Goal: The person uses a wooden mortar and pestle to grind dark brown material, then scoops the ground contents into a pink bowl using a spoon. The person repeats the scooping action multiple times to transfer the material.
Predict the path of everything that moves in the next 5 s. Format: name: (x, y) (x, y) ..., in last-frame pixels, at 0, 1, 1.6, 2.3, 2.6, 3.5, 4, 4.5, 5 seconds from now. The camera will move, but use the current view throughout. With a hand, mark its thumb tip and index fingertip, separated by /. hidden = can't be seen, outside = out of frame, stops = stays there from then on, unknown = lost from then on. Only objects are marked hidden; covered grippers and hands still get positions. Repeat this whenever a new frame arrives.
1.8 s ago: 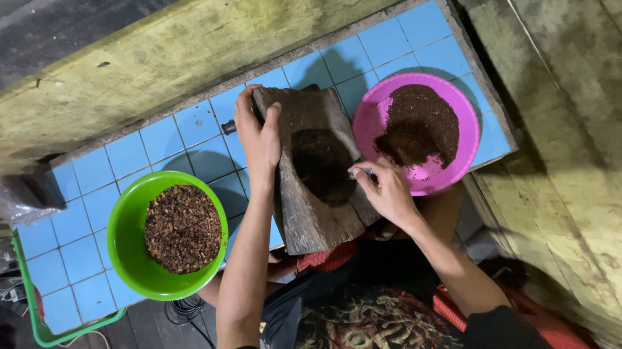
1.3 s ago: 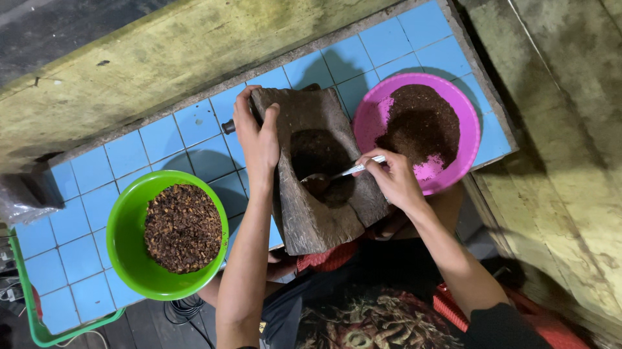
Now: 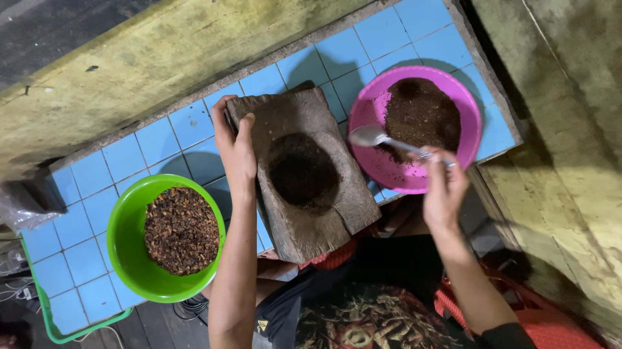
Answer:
metal spoon: (400, 145) (351, 181) (349, 191) (363, 190) (356, 175) (317, 175) (319, 183) (325, 177) (333, 176)
left hand: (249, 115)/(234, 98) (268, 110)/(249, 89) (268, 111)/(249, 90) (262, 112)/(244, 93) (257, 114)/(240, 94) (244, 123)/(229, 106) (241, 125)/(227, 108) (245, 125)/(230, 107) (247, 121)/(232, 104)
right hand: (435, 158)/(426, 153) (367, 193)/(361, 187) (360, 197)/(355, 192) (378, 197)/(373, 192) (373, 184)/(367, 180) (332, 179)/(320, 176) (338, 192)/(324, 189) (341, 182)/(330, 178) (363, 190)/(347, 183)

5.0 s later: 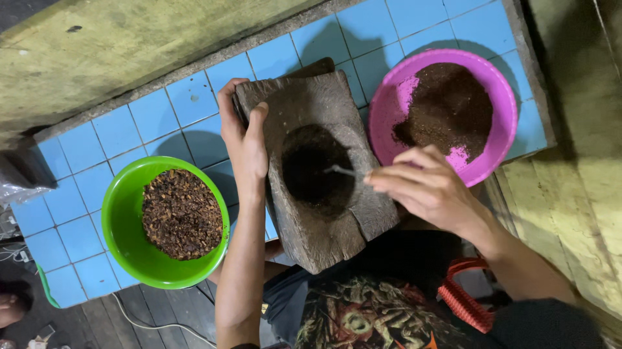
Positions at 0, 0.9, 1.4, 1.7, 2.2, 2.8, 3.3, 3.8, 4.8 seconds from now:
wooden block mortar: (314, 169) (318, 166) (318, 166) (317, 167) (315, 167) (311, 167) (314, 168) (318, 167) (330, 167)
metal spoon: (354, 174) (369, 182) (359, 199) (363, 209) (360, 203) (356, 200) (360, 197) (360, 195) (371, 154)
left hand: (261, 105)/(244, 84) (264, 104)/(246, 81) (268, 103)/(249, 80) (264, 104)/(245, 81) (262, 105)/(245, 83) (257, 108)/(239, 87) (261, 107)/(243, 85) (266, 105)/(247, 83) (283, 101)/(267, 76)
right hand: (386, 191)/(369, 183) (389, 186)/(385, 180) (374, 212)/(367, 207) (381, 226)/(372, 219) (370, 215)/(364, 209) (370, 212)/(366, 207) (375, 215)/(370, 209) (371, 207)/(370, 202) (382, 167)/(378, 160)

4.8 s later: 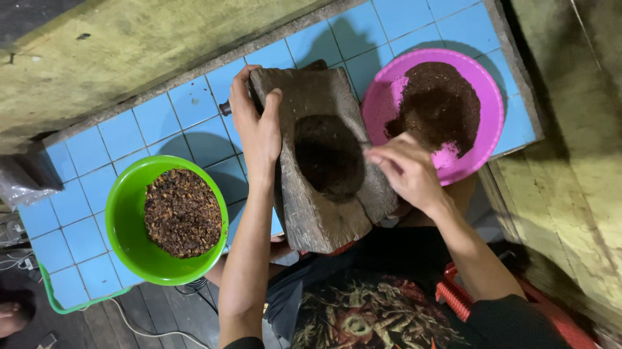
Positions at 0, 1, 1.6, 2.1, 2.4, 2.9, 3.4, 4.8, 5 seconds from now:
wooden block mortar: (321, 158) (319, 158) (315, 159) (312, 158) (316, 157) (308, 159) stops
metal spoon: (362, 147) (348, 164) (381, 150) (453, 127) (450, 118) (379, 170) (345, 171) (354, 165) (347, 167)
left hand: (274, 94)/(260, 72) (269, 94)/(256, 71) (264, 95)/(250, 72) (261, 95)/(243, 73) (267, 93)/(248, 70) (257, 99)/(240, 78) stops
right hand: (373, 160)/(369, 153) (362, 151)/(357, 156) (412, 133)/(399, 138) (488, 124)/(473, 127) (468, 135)/(461, 125) (410, 168)/(403, 176) (364, 170)/(359, 172) (364, 172)/(361, 170) (347, 176)/(345, 175)

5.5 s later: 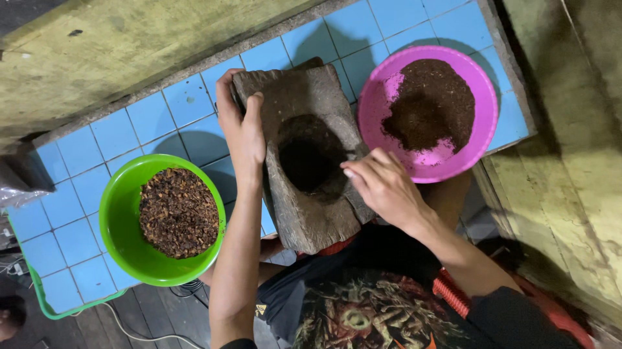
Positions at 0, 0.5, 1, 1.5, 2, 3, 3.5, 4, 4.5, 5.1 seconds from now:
metal spoon: (348, 158) (341, 139) (335, 136) (333, 138) (342, 146) (330, 144) (336, 149) (339, 160) (340, 166) (364, 153)
right hand: (353, 174)/(348, 169) (351, 139)/(349, 138) (345, 130)/(345, 131) (335, 136)/(339, 138) (344, 132)/(348, 136) (336, 148)/(331, 141) (348, 155)/(341, 149) (350, 165)/(346, 164) (354, 165)/(348, 166) (386, 148)/(378, 147)

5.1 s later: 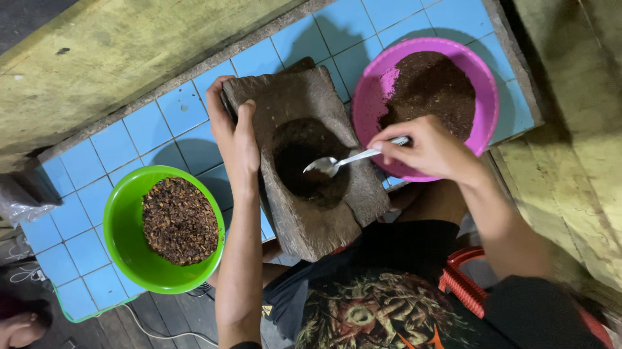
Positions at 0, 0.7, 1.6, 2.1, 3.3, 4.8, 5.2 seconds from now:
metal spoon: (356, 158) (463, 97) (337, 166) (333, 162) (352, 165) (337, 137) (329, 154)
left hand: (249, 104)/(229, 81) (246, 107)/(233, 87) (242, 108)/(223, 86) (243, 109)/(225, 86) (252, 105)/(231, 81) (245, 110)/(224, 85) (239, 115)/(220, 91)
right hand: (378, 152)/(370, 151) (479, 110)/(479, 105) (352, 172)/(347, 170) (344, 168)/(342, 168) (363, 170)/(362, 169) (351, 147)/(353, 144) (346, 156)/(343, 153)

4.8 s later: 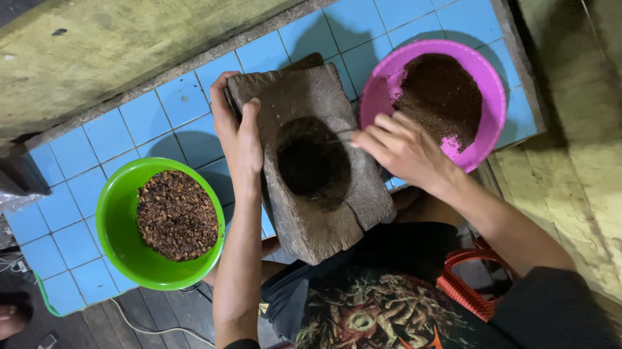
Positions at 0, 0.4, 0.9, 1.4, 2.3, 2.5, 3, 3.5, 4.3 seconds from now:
wooden block mortar: (309, 162) (305, 163) (304, 163) (284, 170) (277, 183) stops
metal spoon: (346, 135) (337, 151) (342, 169) (317, 165) (311, 167) (307, 166) (311, 166) (312, 167) (316, 188)
left hand: (256, 102)/(235, 76) (249, 107)/(229, 81) (246, 106)/(228, 81) (223, 124)/(206, 104) (223, 121)/(196, 96) (243, 122)/(223, 104) (242, 119)/(224, 105) (242, 118)/(226, 105) (208, 132)/(201, 115)
right hand: (361, 145)/(362, 142) (354, 154)/(351, 150) (355, 177)/(357, 176) (339, 168)/(344, 167) (337, 176)/(335, 169) (323, 178)/(320, 168) (323, 173)/(323, 164) (317, 157)/(323, 154) (333, 195)/(329, 185)

